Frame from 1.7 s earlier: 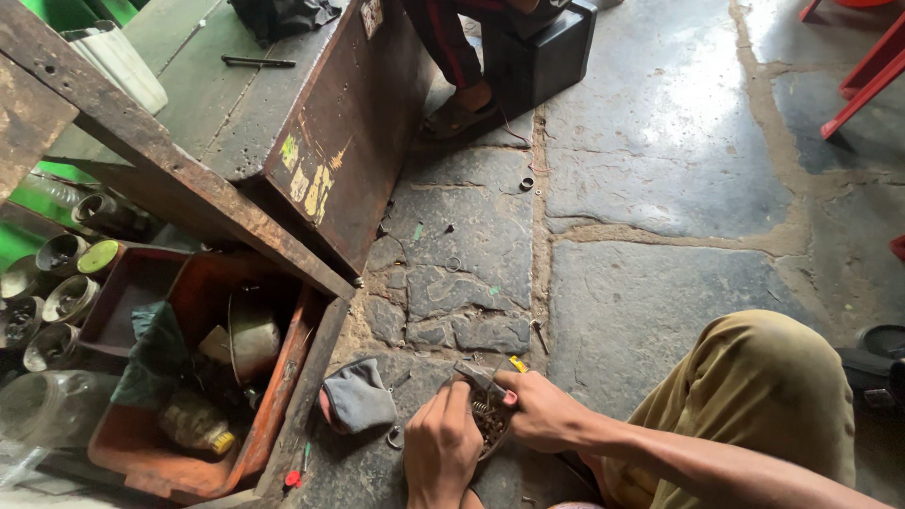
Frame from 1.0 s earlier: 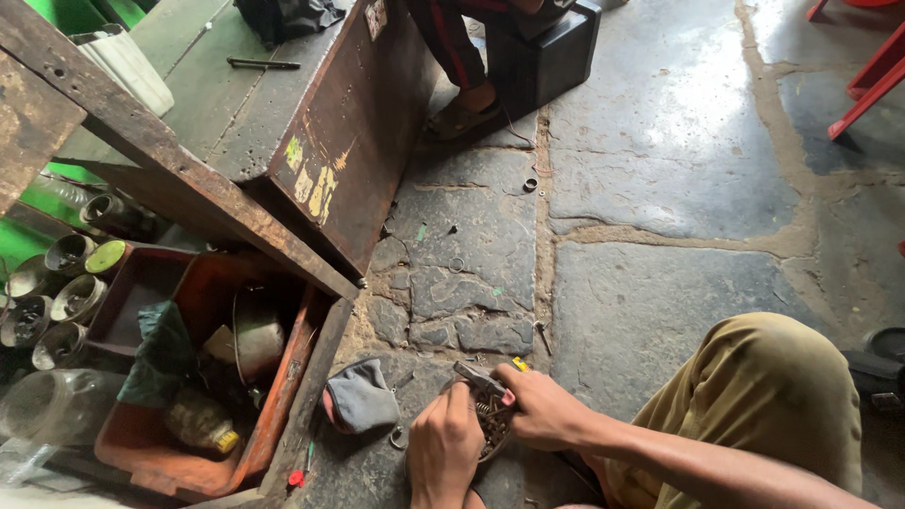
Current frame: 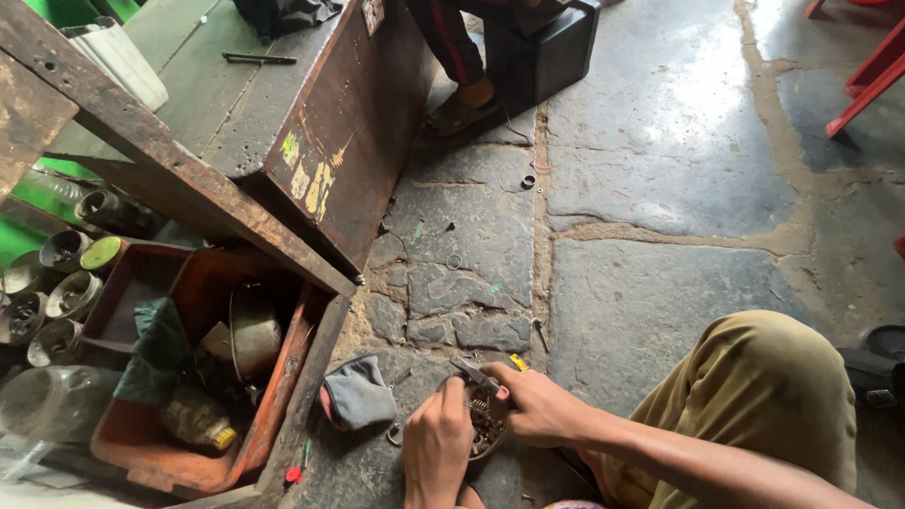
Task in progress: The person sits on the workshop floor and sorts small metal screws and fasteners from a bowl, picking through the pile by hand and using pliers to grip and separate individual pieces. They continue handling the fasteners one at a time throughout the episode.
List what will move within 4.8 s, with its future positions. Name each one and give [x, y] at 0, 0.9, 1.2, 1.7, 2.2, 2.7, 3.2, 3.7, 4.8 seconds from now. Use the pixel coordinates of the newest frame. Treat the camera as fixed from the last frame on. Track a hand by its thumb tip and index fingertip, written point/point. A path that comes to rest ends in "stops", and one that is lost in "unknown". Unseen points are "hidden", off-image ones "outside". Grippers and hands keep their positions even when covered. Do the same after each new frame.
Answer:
left hand: [459, 394]/[456, 396] [459, 396]/[458, 384] [459, 399]/[460, 398] [465, 397]/[461, 399] [466, 393]/[461, 398] [462, 395]/[462, 394] [472, 389]/[468, 392] [458, 388]/[455, 374] [471, 392]/[464, 403]
right hand: [505, 407]/[485, 369] [513, 407]/[494, 381] [511, 399]/[507, 381] [513, 406]/[498, 381] [517, 404]/[515, 387] [514, 399]/[511, 389] [507, 401]/[506, 397] [504, 412]/[506, 412] [513, 399]/[507, 386]

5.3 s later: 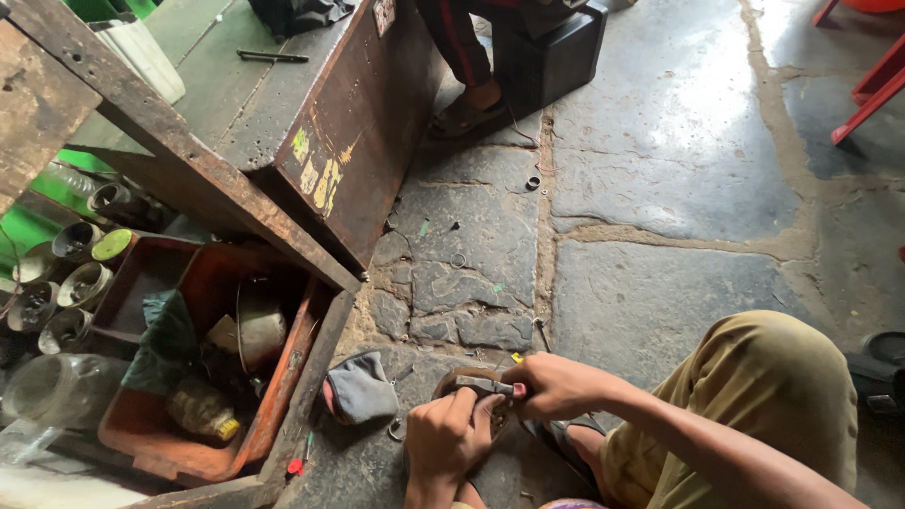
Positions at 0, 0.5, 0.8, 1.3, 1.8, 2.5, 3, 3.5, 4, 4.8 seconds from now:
pliers with red and black handles: [505, 389] [517, 384] [527, 380] [528, 382] [529, 386] [530, 384] [524, 375] stops
small thin metal wire piece: hidden hidden hidden hidden hidden hidden hidden [483, 351] [478, 357] [482, 377]
left hand: [492, 398]/[472, 411] [488, 393]/[486, 399] [497, 389]/[500, 393] [506, 384]/[497, 386] [508, 396]/[486, 407] [517, 385]/[489, 404] [506, 373]/[493, 386] [490, 367]/[488, 358] [490, 373]/[486, 367] [489, 388]/[491, 379]
right hand: [520, 408]/[536, 398] [521, 411]/[525, 415] [525, 413]/[526, 416] [525, 411]/[521, 412] [546, 401]/[544, 382] [524, 406]/[535, 416] [518, 399]/[522, 417] [515, 395]/[517, 392] [512, 382]/[532, 373] [529, 390]/[504, 346]

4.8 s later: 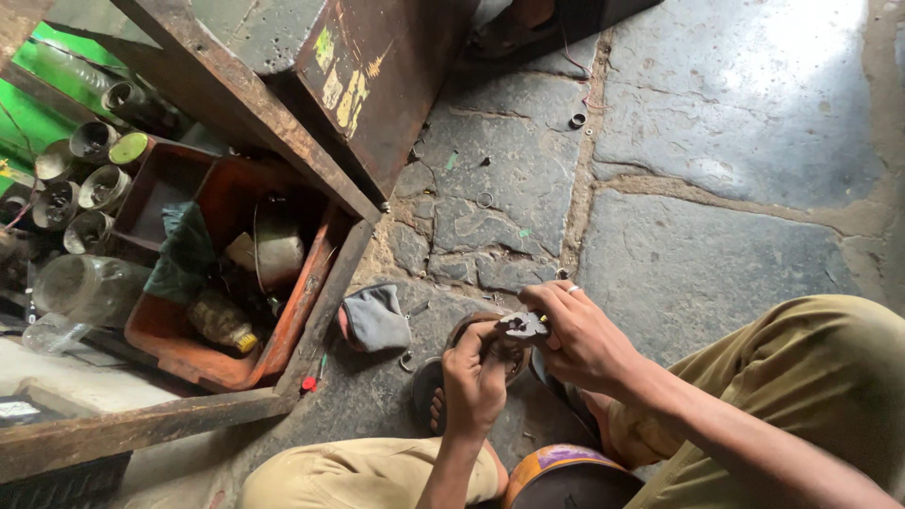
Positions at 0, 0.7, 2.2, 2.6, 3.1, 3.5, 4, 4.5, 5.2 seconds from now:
pliers with red and black handles: [540, 329] [542, 336] [536, 319] [536, 316] [548, 305] [543, 303] [537, 313] [529, 305] [538, 314]
small thin metal wire piece: [499, 325] hidden hidden hidden [513, 312] [511, 311] [481, 301] [492, 292] hidden
left hand: [505, 336]/[508, 328] [532, 340]/[507, 345] [514, 317]/[506, 332] [518, 317]/[505, 322] [502, 312]/[507, 332] [503, 311]/[509, 326] [475, 310]/[501, 298] [496, 307]/[495, 293] [521, 318]/[500, 329]
right hand: [546, 342]/[526, 296] [547, 358]/[559, 351] [534, 350]/[543, 356] [524, 340]/[526, 352] [539, 325]/[536, 331] [532, 319]/[556, 322] [531, 326]/[550, 329] [527, 312]/[544, 307] [563, 337]/[556, 327]

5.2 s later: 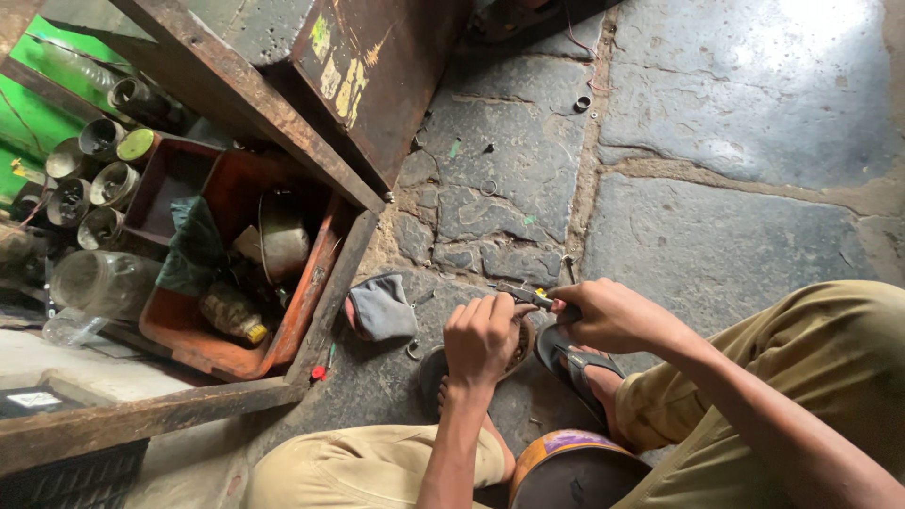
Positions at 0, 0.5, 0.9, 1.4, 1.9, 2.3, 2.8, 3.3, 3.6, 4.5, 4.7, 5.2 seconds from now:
pliers with red and black handles: [543, 301] [540, 296] [540, 294] [532, 296] [535, 291] [545, 292] [542, 294] [541, 296] [542, 297] [544, 298] [549, 295] [573, 248]
left hand: [525, 305]/[505, 316] [519, 294]/[506, 306] [520, 290]/[504, 305] [518, 290]/[500, 307] [515, 292]/[497, 305] [518, 295]/[499, 306] [515, 297]/[496, 311] [508, 293]/[496, 301] [512, 292]/[497, 304] [526, 295]/[500, 309] stops
right hand: [568, 324]/[561, 314] [551, 324]/[547, 305] [545, 325]/[557, 319] [537, 325]/[545, 325] [531, 317]/[548, 320] [534, 317]/[556, 297] [537, 319]/[551, 328] [538, 330]/[547, 319] [543, 328]/[544, 309] [535, 320]/[552, 324] [541, 310]/[549, 320] [560, 268]/[557, 267]

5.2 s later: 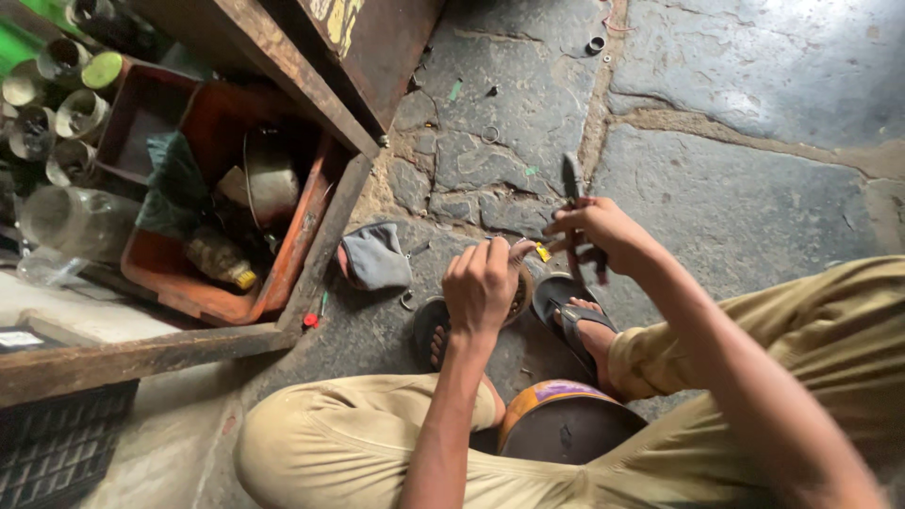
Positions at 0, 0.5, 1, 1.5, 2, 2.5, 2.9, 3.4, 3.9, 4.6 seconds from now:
pliers with red and black handles: [575, 202] [598, 241] [602, 276] [524, 157] [542, 244] [554, 237] [558, 236] [545, 244] [535, 239] [551, 241]
small thin metal wire piece: hidden hidden hidden [505, 204] [508, 234] [524, 235] [525, 237] hidden hidden [519, 241]
left hand: [532, 245]/[501, 260] [531, 239]/[498, 255] [532, 240]/[508, 249] [508, 211]/[502, 219] [512, 236]/[504, 243] [529, 237]/[520, 246] [524, 245]/[520, 237] [517, 242]/[506, 240] [520, 239]/[493, 253] [530, 242]/[525, 242]
right hand: [561, 222]/[557, 222] [581, 249]/[579, 218] [604, 236]/[612, 224] [538, 179]/[536, 181] [556, 264]/[556, 252] [573, 258]/[565, 234] [572, 248]/[573, 237] [558, 258]/[556, 243] [541, 252]/[545, 253] [575, 267]/[542, 226]

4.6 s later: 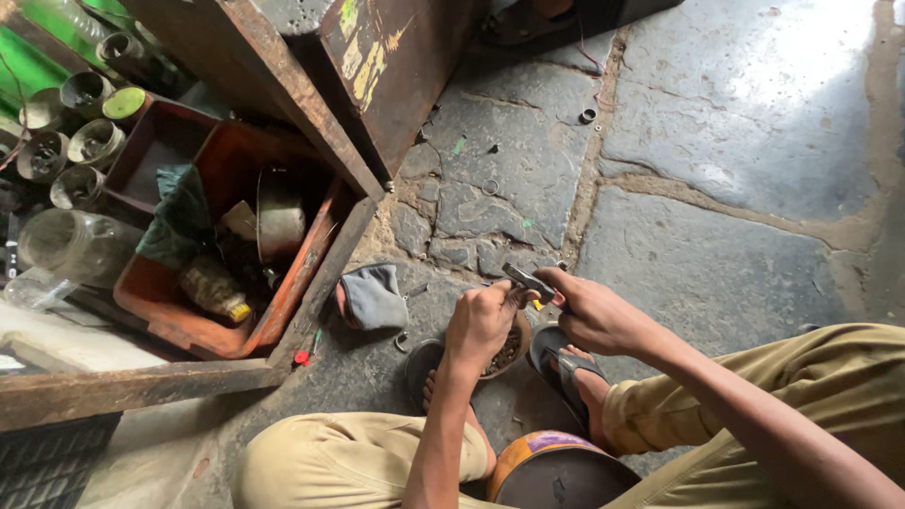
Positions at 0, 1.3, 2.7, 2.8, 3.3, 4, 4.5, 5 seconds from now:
small thin metal wire piece: [516, 288] [510, 272] [507, 272] [508, 272] [509, 271] [506, 270] [508, 276] [508, 280]
left hand: [527, 290]/[522, 289] [513, 285]/[518, 280] [509, 293]/[524, 284] [509, 298]/[524, 286] [510, 293]/[521, 283] [506, 293]/[520, 283] [508, 297]/[518, 287] [522, 292]/[530, 273]
right hand: [569, 316]/[537, 275] [559, 289]/[545, 252] [561, 293]/[557, 239] [564, 289]/[561, 236] [556, 296]/[552, 272] [562, 296]/[550, 254] [563, 296]/[554, 254] [572, 296]/[563, 262]

